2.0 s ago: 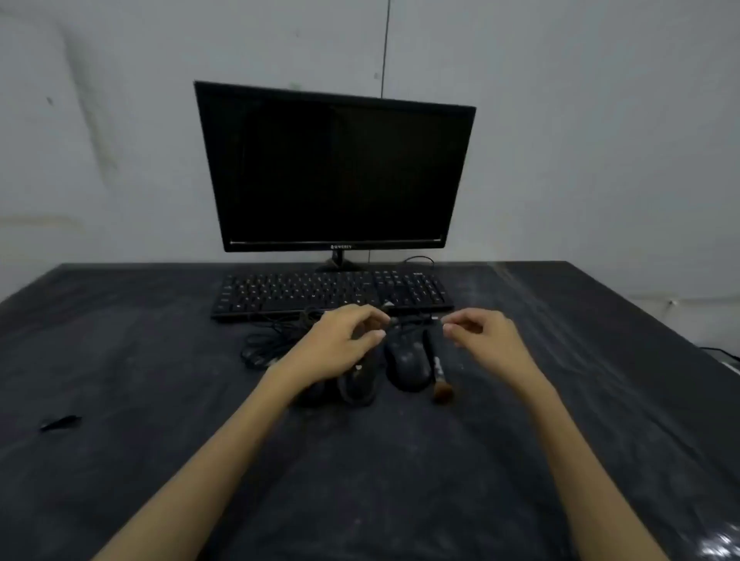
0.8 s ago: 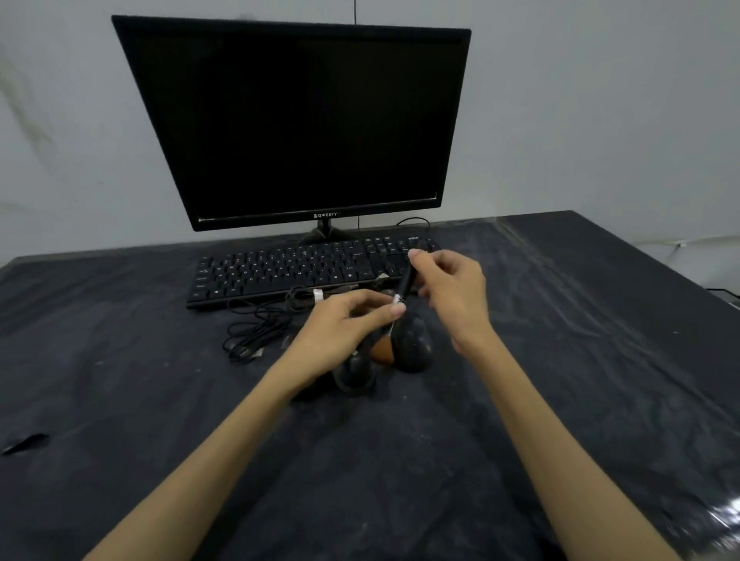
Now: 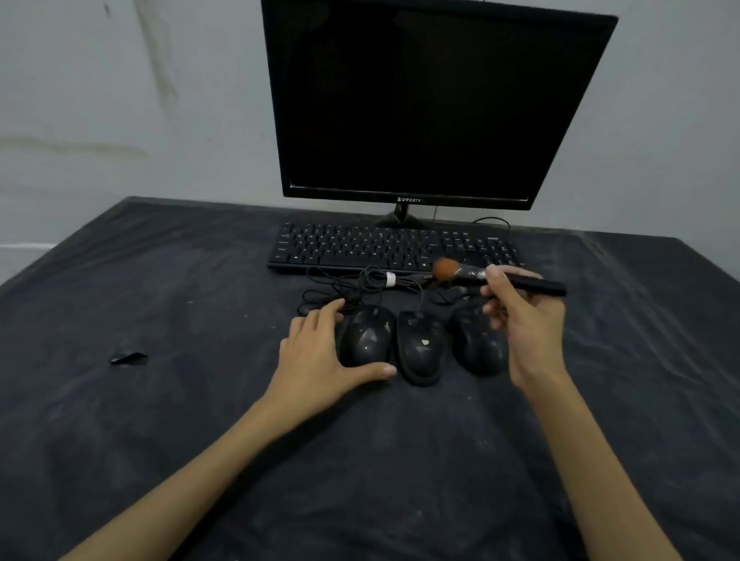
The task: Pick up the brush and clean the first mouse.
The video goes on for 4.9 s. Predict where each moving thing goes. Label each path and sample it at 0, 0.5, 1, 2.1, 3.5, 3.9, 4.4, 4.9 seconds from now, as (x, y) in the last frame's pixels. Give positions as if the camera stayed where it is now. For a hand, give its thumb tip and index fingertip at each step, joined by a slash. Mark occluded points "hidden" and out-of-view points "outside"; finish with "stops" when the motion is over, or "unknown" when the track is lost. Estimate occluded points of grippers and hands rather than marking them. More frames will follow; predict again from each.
black-handled brush with orange bristles: (497, 279) (508, 286) (509, 289) (602, 328) (571, 325) (560, 320) (547, 321) (561, 319)
left hand: (396, 370)/(344, 296) (374, 362)/(332, 279) (415, 371)/(382, 275) (492, 403)/(494, 269) (488, 394)/(495, 279) (490, 396)/(492, 282) stops
right hand: (492, 269)/(489, 268) (506, 273)/(502, 276) (501, 278)/(496, 275) (572, 310)/(570, 315) (539, 311)/(536, 320) (531, 308)/(530, 321) (520, 315)/(519, 323) (533, 309)/(532, 317)

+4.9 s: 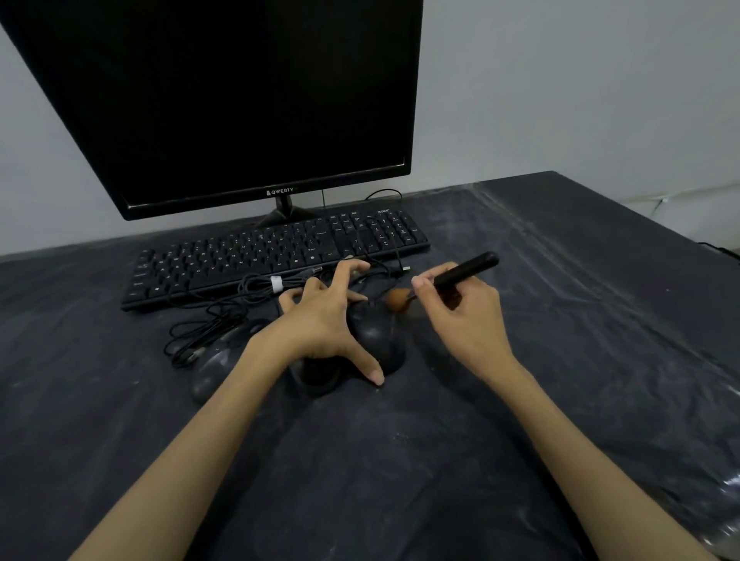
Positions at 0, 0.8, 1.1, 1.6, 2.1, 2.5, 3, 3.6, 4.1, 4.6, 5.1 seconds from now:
black-handled brush with orange bristles: (442, 280) (438, 298) (455, 293) (439, 300) (426, 279) (446, 278) (432, 290) (431, 294) (432, 272) (423, 282) (442, 276)
right hand: (416, 276)/(417, 285) (413, 295)/(411, 304) (430, 290)/(430, 306) (413, 297)/(409, 309) (392, 299)/(405, 295) (406, 285)/(409, 290) (392, 305)/(401, 307) (394, 310)/(403, 311) (401, 283)/(408, 283) (385, 296)/(392, 297) (406, 285)/(413, 287)

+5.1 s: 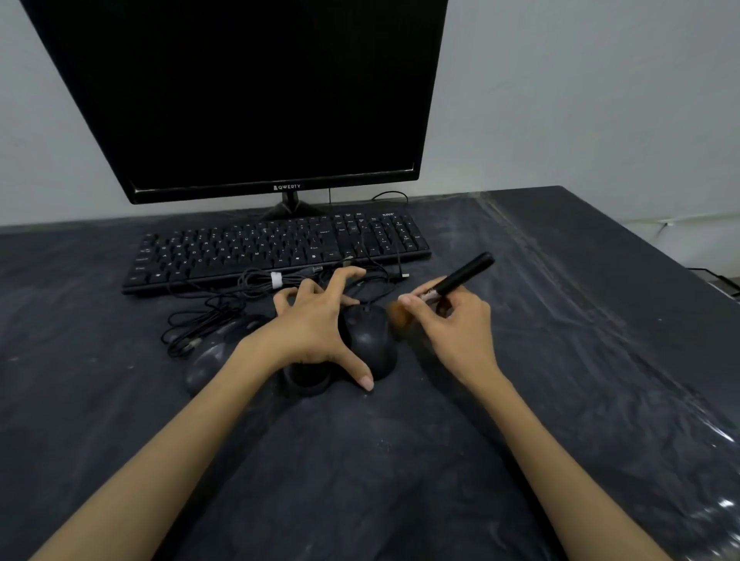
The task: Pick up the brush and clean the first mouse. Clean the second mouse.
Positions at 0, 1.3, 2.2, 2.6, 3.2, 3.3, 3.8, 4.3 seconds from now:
black-handled brush with orange bristles: (439, 289) (431, 309) (433, 352) (398, 328) (299, 242) (306, 248) (341, 276) (346, 267)
matte black wired mouse: (368, 340) (383, 347) (383, 347) (383, 347) (384, 338) (385, 335) stops
left hand: (382, 382)/(369, 267) (369, 391)/(376, 265) (362, 322)/(364, 257) (385, 295)/(402, 292) (301, 226)/(311, 221) (307, 233)/(318, 228) (348, 274)/(358, 272) (343, 259)/(357, 254)
right hand: (403, 295)/(410, 298) (402, 313)/(399, 306) (404, 362)/(400, 357) (374, 340)/(395, 363) (343, 366)/(417, 291) (355, 362)/(424, 284) (373, 358)/(430, 283) (372, 357)/(427, 283)

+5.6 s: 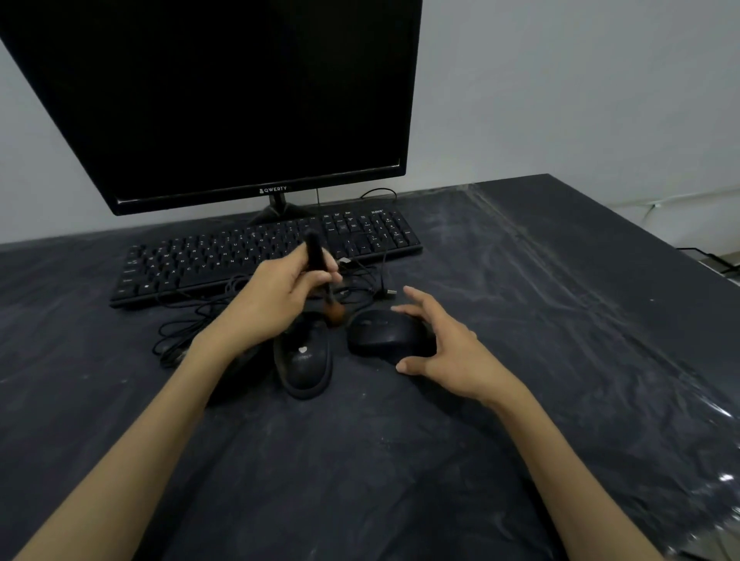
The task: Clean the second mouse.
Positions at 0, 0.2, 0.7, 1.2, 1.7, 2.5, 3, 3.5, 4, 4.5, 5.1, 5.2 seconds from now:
black-handled brush with orange bristles: (325, 280) (345, 287) (340, 281) (360, 262) (357, 277) (485, 270) (448, 268) (428, 287) (474, 285) (432, 311) (430, 307) (457, 297)
matte black wired mouse: (390, 334) (391, 334) (392, 335) (387, 332) (383, 326) (384, 328) (380, 323) (379, 323) (378, 322) (372, 310) stops
left hand: (324, 266)/(337, 264) (341, 273)/(356, 271) (340, 270)/(353, 267) (355, 259)/(371, 251) (356, 279)/(372, 275) (388, 315)/(383, 265) (381, 351)/(360, 261) (380, 343)/(361, 263) (369, 335)/(360, 268) (371, 321)/(357, 268) stops
right hand: (395, 364)/(404, 283) (397, 363)/(402, 282) (396, 361)/(426, 278) (397, 349)/(422, 275) (389, 338)/(416, 273) (449, 274)/(446, 276) (422, 271)/(422, 273) (397, 296)/(395, 295) (447, 286)/(446, 281) (402, 309)/(401, 296) (402, 310)/(400, 301) (431, 294)/(431, 287)

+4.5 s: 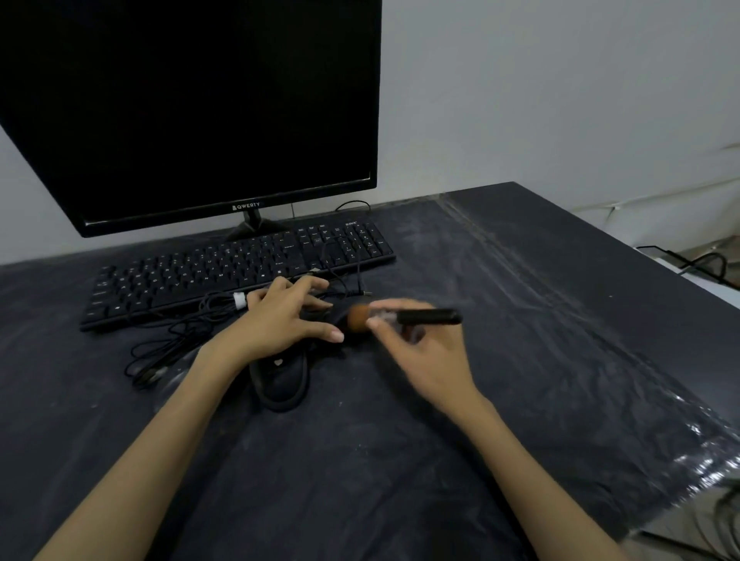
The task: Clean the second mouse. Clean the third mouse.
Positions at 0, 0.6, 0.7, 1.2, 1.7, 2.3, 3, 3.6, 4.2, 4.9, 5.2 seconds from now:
black-handled brush with orange bristles: (402, 317) (402, 313) (427, 303) (435, 302) (407, 293) (380, 283) (363, 269) (334, 292) (327, 305) (300, 336) (325, 311)
matte black wired mouse: (345, 319) (344, 318) (347, 318) (353, 330) (345, 334) (331, 342) (271, 380) stops
left hand: (346, 330)/(331, 279) (342, 325)/(330, 281) (343, 328)/(331, 283) (352, 352)/(333, 278) (356, 356)/(319, 266) (336, 344)/(309, 243) (267, 422)/(232, 330) (269, 410)/(230, 335) (270, 410)/(228, 335) (261, 418)/(211, 330) (263, 427)/(202, 325)
right hand: (373, 317)/(372, 305) (375, 318)/(372, 309) (402, 301)/(402, 294) (404, 305)/(402, 304) (380, 293)/(377, 290) (347, 289)/(345, 289) (337, 267)/(335, 275) (307, 292)/(307, 298) (306, 313)/(308, 319) (280, 345)/(283, 355) (300, 320)/(300, 328)

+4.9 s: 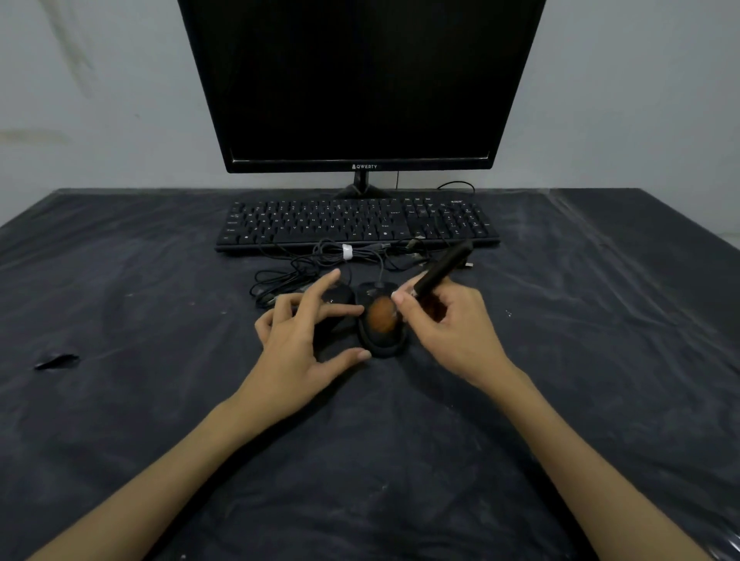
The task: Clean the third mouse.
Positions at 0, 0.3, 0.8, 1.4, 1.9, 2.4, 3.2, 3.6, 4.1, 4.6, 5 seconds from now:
black-handled brush with orange bristles: (416, 289) (446, 270) (411, 294) (442, 272) (431, 288) (456, 274) (425, 261) (425, 258) (449, 261) (446, 262) (383, 265)
left hand: (371, 354)/(338, 266) (371, 362)/(332, 259) (368, 361)/(325, 254) (369, 366)/(328, 258) (368, 363)/(329, 259) (371, 360)/(332, 259) (383, 327)/(371, 214) (383, 329)/(371, 215) (381, 328)/(364, 222) (378, 333)/(372, 228) (375, 255)/(389, 235)
right hand: (396, 293)/(396, 303) (419, 274)/(418, 281) (389, 302)/(387, 307) (416, 273)/(413, 279) (410, 291)/(408, 300) (433, 272)/(432, 283) (406, 260)/(406, 269) (406, 261)/(407, 265) (419, 260)/(420, 269) (417, 263)/(420, 269) (354, 277)/(383, 291)

